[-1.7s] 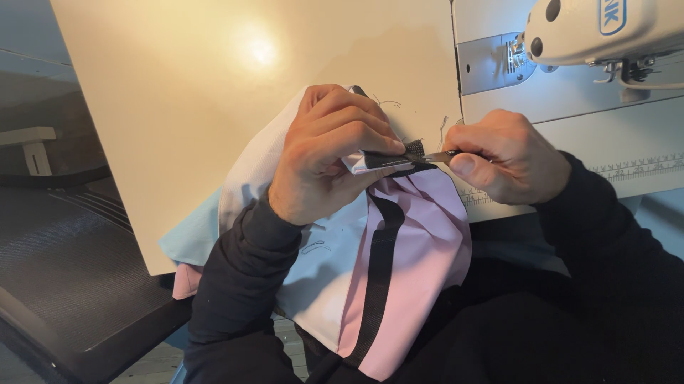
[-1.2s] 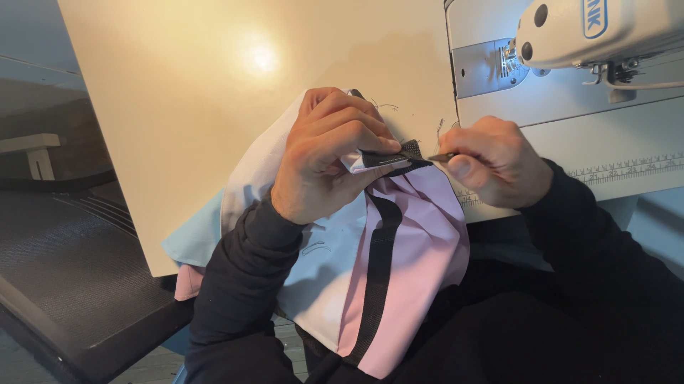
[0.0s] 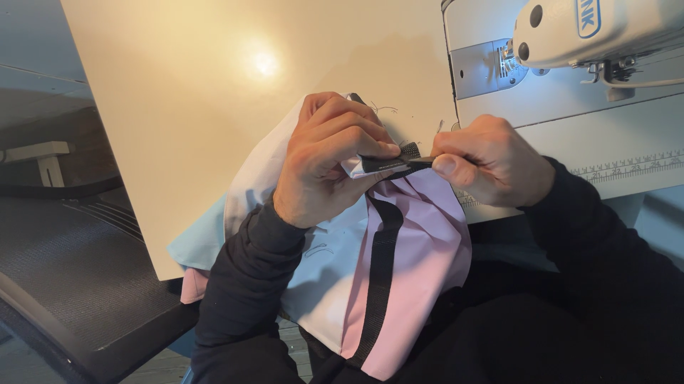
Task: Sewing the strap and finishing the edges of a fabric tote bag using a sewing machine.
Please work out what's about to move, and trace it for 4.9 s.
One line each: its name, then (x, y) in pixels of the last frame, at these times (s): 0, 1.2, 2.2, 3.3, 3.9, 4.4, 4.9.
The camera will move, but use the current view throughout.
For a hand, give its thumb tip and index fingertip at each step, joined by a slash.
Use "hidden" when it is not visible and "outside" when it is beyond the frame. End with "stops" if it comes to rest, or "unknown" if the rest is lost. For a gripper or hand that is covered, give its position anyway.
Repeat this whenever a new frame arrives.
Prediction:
pink, white and blue tote bag with black straps: (358, 247) (329, 249) (335, 254) hidden (479, 342) (459, 321) (454, 307)
black thread snips: (432, 161) (421, 150) (452, 109) outside hidden hidden hidden
left hand: (396, 171)/(387, 153) (357, 119)/(375, 131) (359, 132)/(376, 139) unknown
right hand: (441, 159)/(451, 169) (404, 161)/(427, 154) (437, 126)/(436, 136) (660, 233)/(663, 225) (626, 343)/(585, 299) (634, 346)/(605, 357) (624, 340)/(585, 333)

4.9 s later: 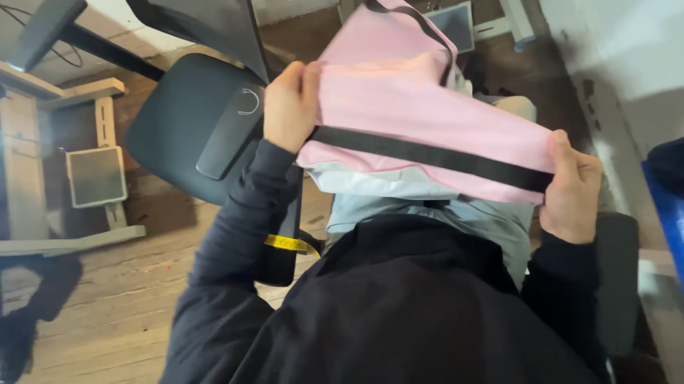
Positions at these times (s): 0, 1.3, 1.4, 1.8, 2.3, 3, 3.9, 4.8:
pink, white and blue tote bag with black straps: (417, 117) (442, 87) (463, 67) (427, 55) (489, 72) (415, 50) outside (420, 68)
left hand: (326, 69)/(314, 86) outside/(299, 14) outside/(305, 4) outside (378, 80)/(344, 73) (467, 81)/(443, 95) (454, 51)/(474, 12) (356, 106)/(360, 102)
right hand: (555, 135)/(530, 152) outside outside (569, 61)/(561, 47) (672, 1)/outside (446, 131)/(468, 132) outside (503, 119)/(495, 117)

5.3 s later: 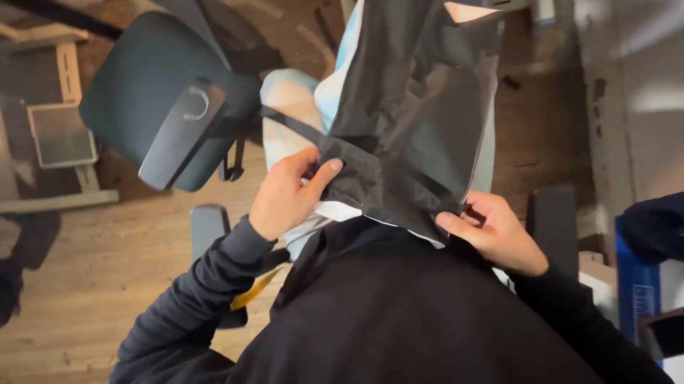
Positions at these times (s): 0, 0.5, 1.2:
pink, white and blue tote bag with black straps: (411, 123) (401, 130) (387, 135)
left hand: (336, 166)/(320, 176) (312, 178)/(297, 192) (293, 169)/(293, 174)
right hand: (447, 219)/(455, 224) (471, 202)/(473, 216) (443, 230)/(441, 231)

